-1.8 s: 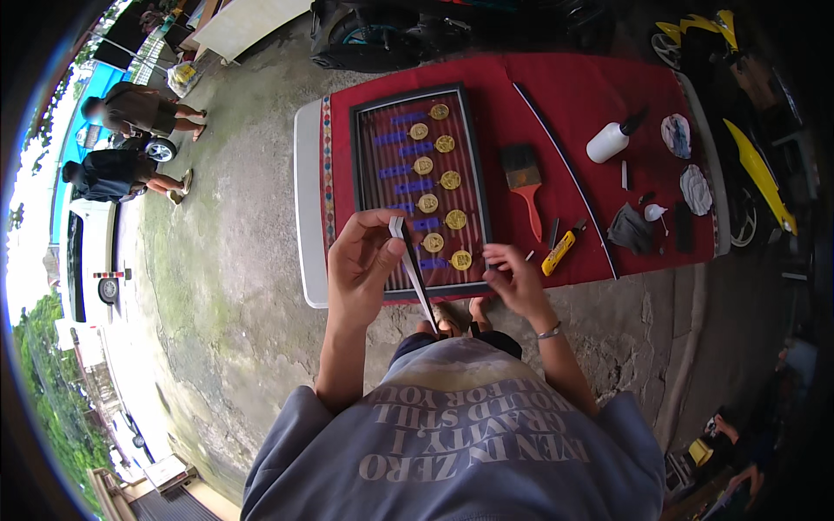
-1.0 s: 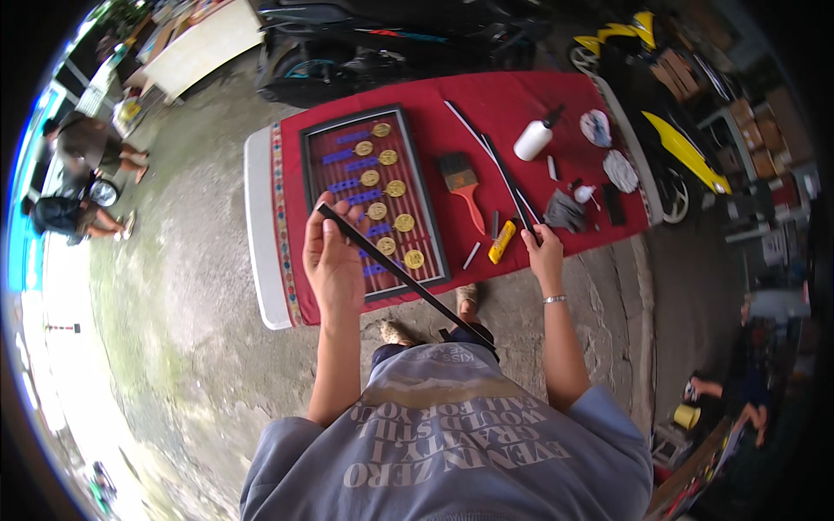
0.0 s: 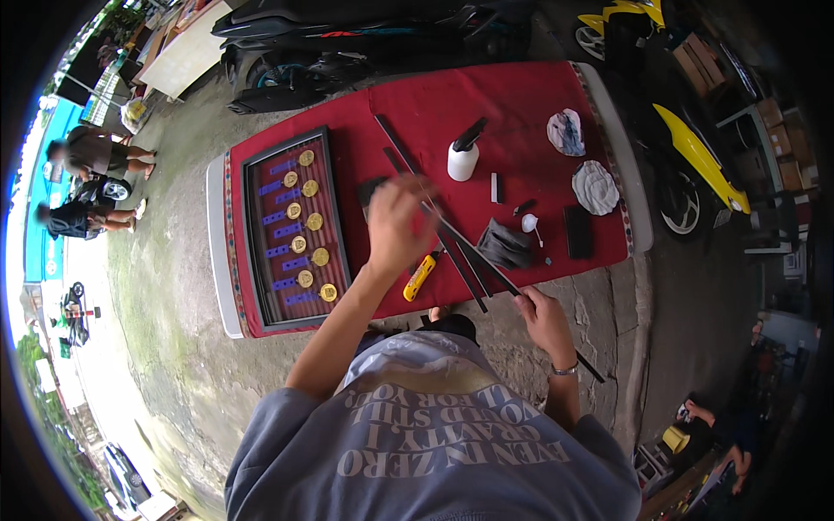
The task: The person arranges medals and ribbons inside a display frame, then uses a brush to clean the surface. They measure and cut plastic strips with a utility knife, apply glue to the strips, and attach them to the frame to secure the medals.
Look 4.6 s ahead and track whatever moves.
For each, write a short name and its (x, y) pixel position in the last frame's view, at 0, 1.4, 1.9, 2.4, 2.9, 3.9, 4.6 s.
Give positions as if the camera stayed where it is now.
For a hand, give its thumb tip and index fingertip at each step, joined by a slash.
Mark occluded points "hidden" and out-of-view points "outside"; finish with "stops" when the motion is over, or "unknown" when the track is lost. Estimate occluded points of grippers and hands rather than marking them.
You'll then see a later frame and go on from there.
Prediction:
black-and-white plastic strip: (511, 287) (324, 165) (353, 156) (358, 171) (348, 185) (367, 190) (360, 200)
small translucent glue bottle with tethered cap: (529, 223) (530, 223) (509, 236) (391, 310) (355, 331) (342, 345) (327, 352)
left hand: (439, 209)/(436, 189) (354, 260)/(354, 232) (346, 236)/(359, 198) (334, 235)/(360, 196) (327, 242)/(355, 206) (340, 245)/(372, 212) (338, 248)/(364, 215)
right hand: (518, 296)/(523, 300) (524, 222)/(534, 220) (522, 245)/(525, 223) (447, 317)/(455, 263) (434, 327)/(422, 275) (420, 331)/(424, 288) (399, 340)/(416, 293)

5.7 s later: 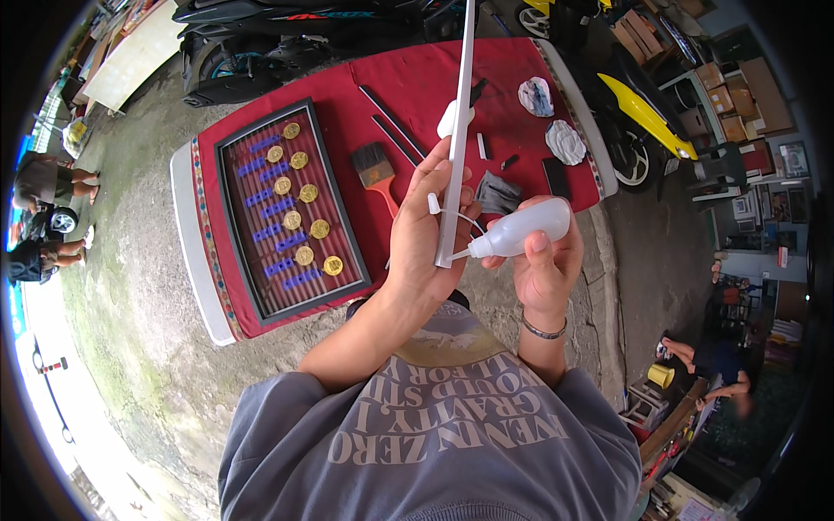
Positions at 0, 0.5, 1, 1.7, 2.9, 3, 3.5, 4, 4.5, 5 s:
black-and-white plastic strip: (460, 124) (465, 126) (480, 132) (522, 137) (569, 152) (570, 152) (582, 151) (590, 144) (591, 147) (595, 152)
small translucent glue bottle with tethered cap: (524, 228) (526, 231) (538, 227) (577, 205) (647, 166) (651, 163) (673, 140) (690, 119) (706, 102) (715, 90)
left hand: (442, 165)/(453, 141) (445, 167)/(457, 143) (453, 172)/(467, 148) (477, 189)/(495, 161) (489, 229)/(514, 197) (490, 231)/(516, 199) (493, 234)/(520, 202) (492, 237)/(517, 204) (489, 242)/(516, 208) (488, 251)/(517, 215)
right hand: (538, 236)/(523, 201) (541, 240)/(527, 205) (550, 234)/(542, 206) (591, 206)/(584, 181) (659, 168)/(653, 153) (663, 163)/(657, 148) (687, 142)/(676, 125) (702, 118)/(693, 110) (717, 100)/(707, 94) (725, 87)/(716, 82)

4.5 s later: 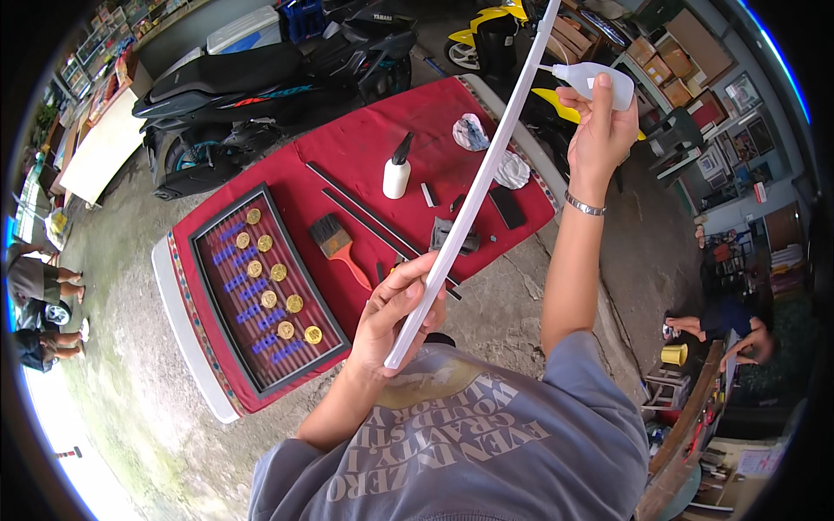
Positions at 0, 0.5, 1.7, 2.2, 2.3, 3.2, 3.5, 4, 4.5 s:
black-and-white plastic strip: (485, 176) (489, 179) (499, 177) (504, 180) (503, 178) (217, 300) (191, 384) (160, 447) (144, 395)
small translucent glue bottle with tethered cap: (598, 83) (607, 66) (623, 35) (629, 31) (628, 30) (420, 146) (311, 249) (271, 316) (359, 273)
left hand: (410, 287)/(432, 251) (410, 295)/(433, 257) (413, 302)/(437, 266) (415, 304)/(438, 268) (415, 301)/(439, 265) (263, 369)/(254, 345) (242, 430)/(229, 411) (205, 484)/(195, 469) (183, 449)/(176, 433)
right hand: (605, 76)/(600, 74) (614, 58)/(608, 57) (627, 26)/(623, 27) (631, 22)/(629, 24) (630, 22)/(628, 24) (432, 146)/(414, 144) (317, 251)/(302, 237) (273, 321)/(273, 307) (352, 275)/(360, 267)

